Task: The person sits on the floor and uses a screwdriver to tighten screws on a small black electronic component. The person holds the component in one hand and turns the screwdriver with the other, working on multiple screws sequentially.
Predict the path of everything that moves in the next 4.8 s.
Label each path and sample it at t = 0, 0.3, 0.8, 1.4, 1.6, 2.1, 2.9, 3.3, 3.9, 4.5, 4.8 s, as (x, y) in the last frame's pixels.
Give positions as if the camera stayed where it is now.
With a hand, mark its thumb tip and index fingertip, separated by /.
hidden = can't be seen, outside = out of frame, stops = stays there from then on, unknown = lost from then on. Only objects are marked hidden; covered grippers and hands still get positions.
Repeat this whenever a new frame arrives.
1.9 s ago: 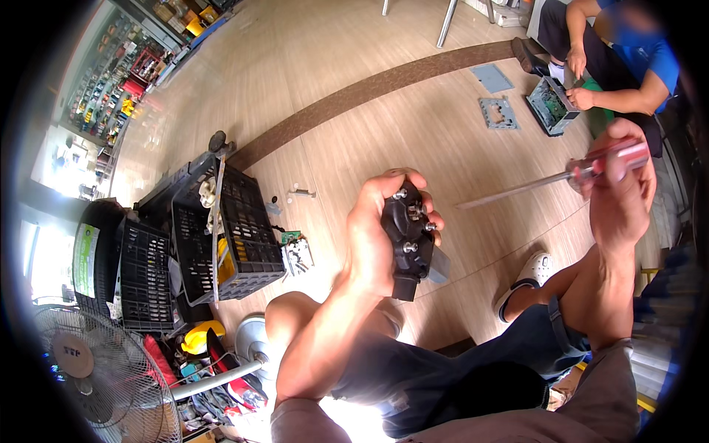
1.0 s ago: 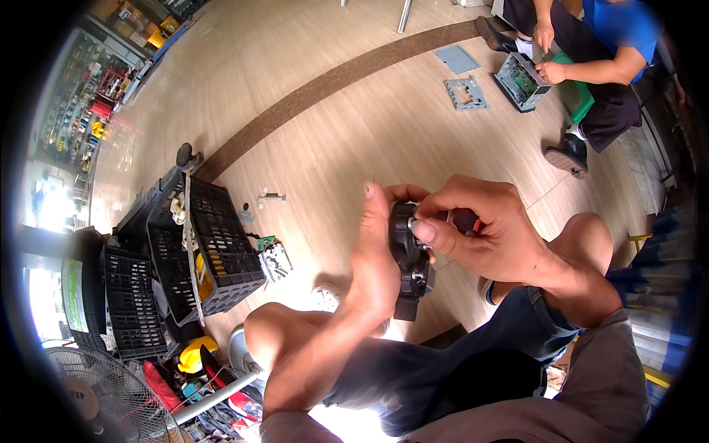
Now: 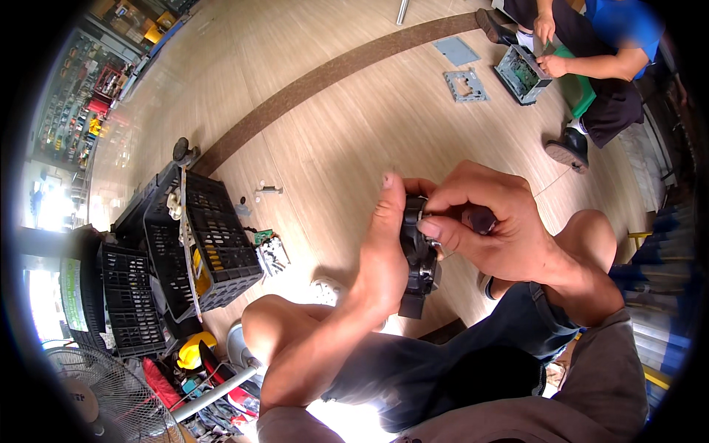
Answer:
left hand: (382, 167)/(439, 193) (376, 174)/(436, 193) (378, 174)/(435, 194) (377, 176)/(432, 197) (378, 174)/(431, 195) (377, 173)/(433, 195) (379, 176)/(430, 198) (376, 173)/(428, 198) (382, 175)/(428, 198) (388, 177)/(428, 203) (395, 186)/(435, 203)

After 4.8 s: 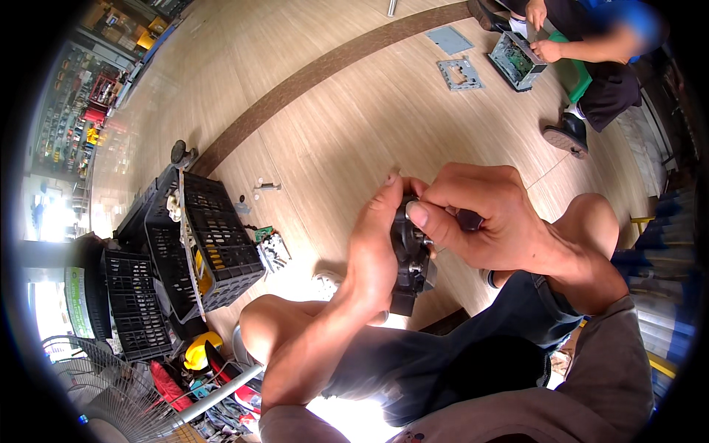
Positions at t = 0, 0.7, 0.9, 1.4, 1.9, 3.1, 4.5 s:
black motor component: (410, 254) (382, 232) (380, 234) (384, 257) (366, 244) (301, 251) (338, 217)
red-handled screwdriver: (468, 218) (482, 185) (481, 185) (478, 170) (386, 202) (309, 216) (430, 114)
left hand: (386, 174)/(428, 190) (341, 159)/(389, 168) (339, 169)/(390, 165) (332, 185)/(406, 160) (271, 180)/(357, 151) (233, 203)/(275, 178) (290, 177)/(332, 153)
right hand: (422, 213)/(429, 207) (440, 182)/(443, 177) (442, 177)/(445, 172) (401, 145)/(413, 133) (528, 252)/(528, 203) (443, 262)/(448, 214) (464, 131)/(467, 91)

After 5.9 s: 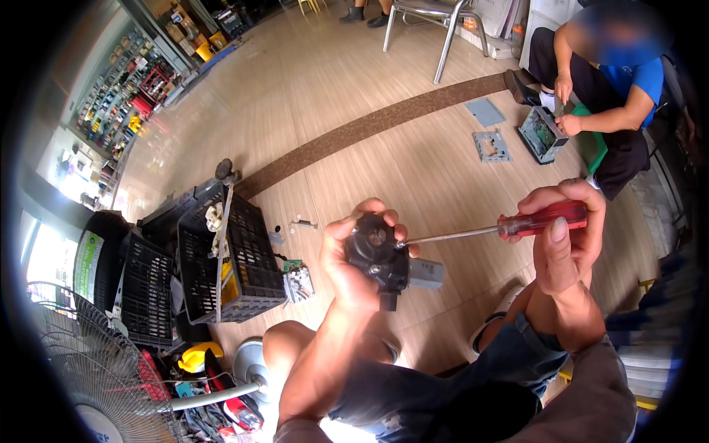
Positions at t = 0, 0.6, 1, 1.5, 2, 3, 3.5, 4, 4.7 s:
red-handled screwdriver: (504, 228) (493, 214) (490, 214) (493, 216) (488, 215) stops
right hand: (558, 225)/(565, 178) (530, 208)/(539, 156) (522, 210)/(529, 166) (519, 209)/(526, 178) (522, 197)/(525, 170) (514, 206)/(515, 169) (514, 204)/(517, 171) (517, 200)/(519, 168) (520, 195)/(520, 167)

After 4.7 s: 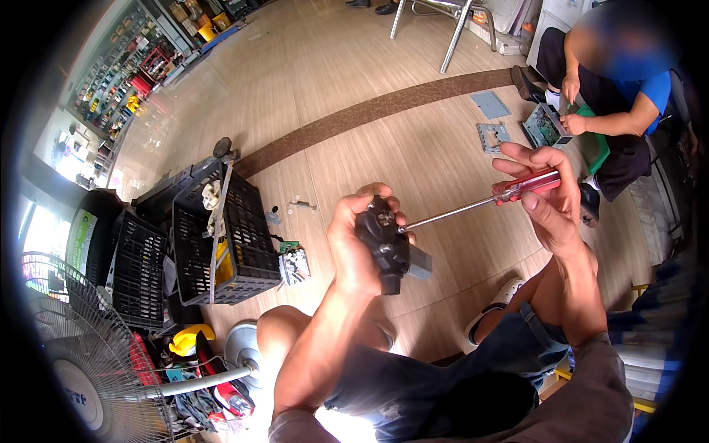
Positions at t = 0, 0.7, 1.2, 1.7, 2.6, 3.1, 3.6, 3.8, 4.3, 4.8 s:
right hand: (534, 181)/(534, 154) (527, 187)/(528, 158) (527, 180)/(529, 154) (528, 182)/(530, 152) (526, 191)/(536, 175) (533, 181)/(530, 168) (528, 185)/(525, 165) (538, 176)/(525, 164) (534, 175)/(525, 163) (551, 172)/(533, 158)

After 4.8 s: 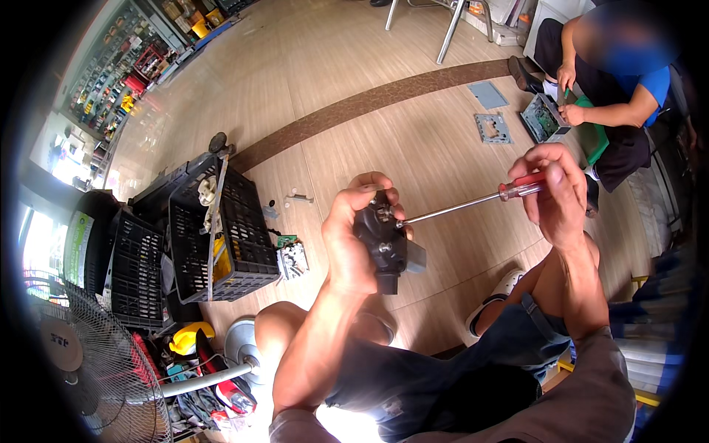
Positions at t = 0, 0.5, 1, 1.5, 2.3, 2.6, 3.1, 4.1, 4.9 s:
red-handled screwdriver: (500, 194) (500, 197) (497, 194) (510, 186) (499, 209) (499, 209) (494, 203) stops
right hand: (552, 161)/(533, 146) (541, 166)/(528, 148) (534, 182)/(528, 153) (546, 166)/(541, 145) (549, 190)/(544, 168) (547, 190)/(545, 170) (552, 176)/(542, 143) (556, 178)/(548, 146) (538, 194)/(532, 161)

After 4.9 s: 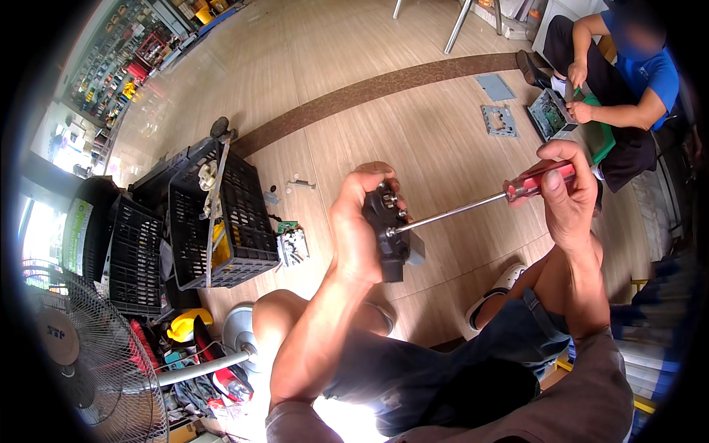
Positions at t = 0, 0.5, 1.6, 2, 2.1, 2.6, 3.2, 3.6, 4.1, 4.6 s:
red-handled screwdriver: (506, 193) (506, 193) (507, 194) (508, 195) (507, 196) (530, 168) (528, 175) (523, 175) stops
left hand: (368, 172)/(390, 172) (370, 172)/(392, 173) (371, 173)/(394, 174) (370, 171)/(394, 175) (368, 173)/(392, 175) (383, 173)/(409, 179) stops
right hand: (550, 187)/(544, 153) (555, 177)/(547, 132) (553, 182)/(549, 142) (554, 179)/(550, 146) (546, 182)/(546, 153) (580, 162)/(573, 139) (577, 170)/(571, 144) (569, 171)/(567, 147) stops

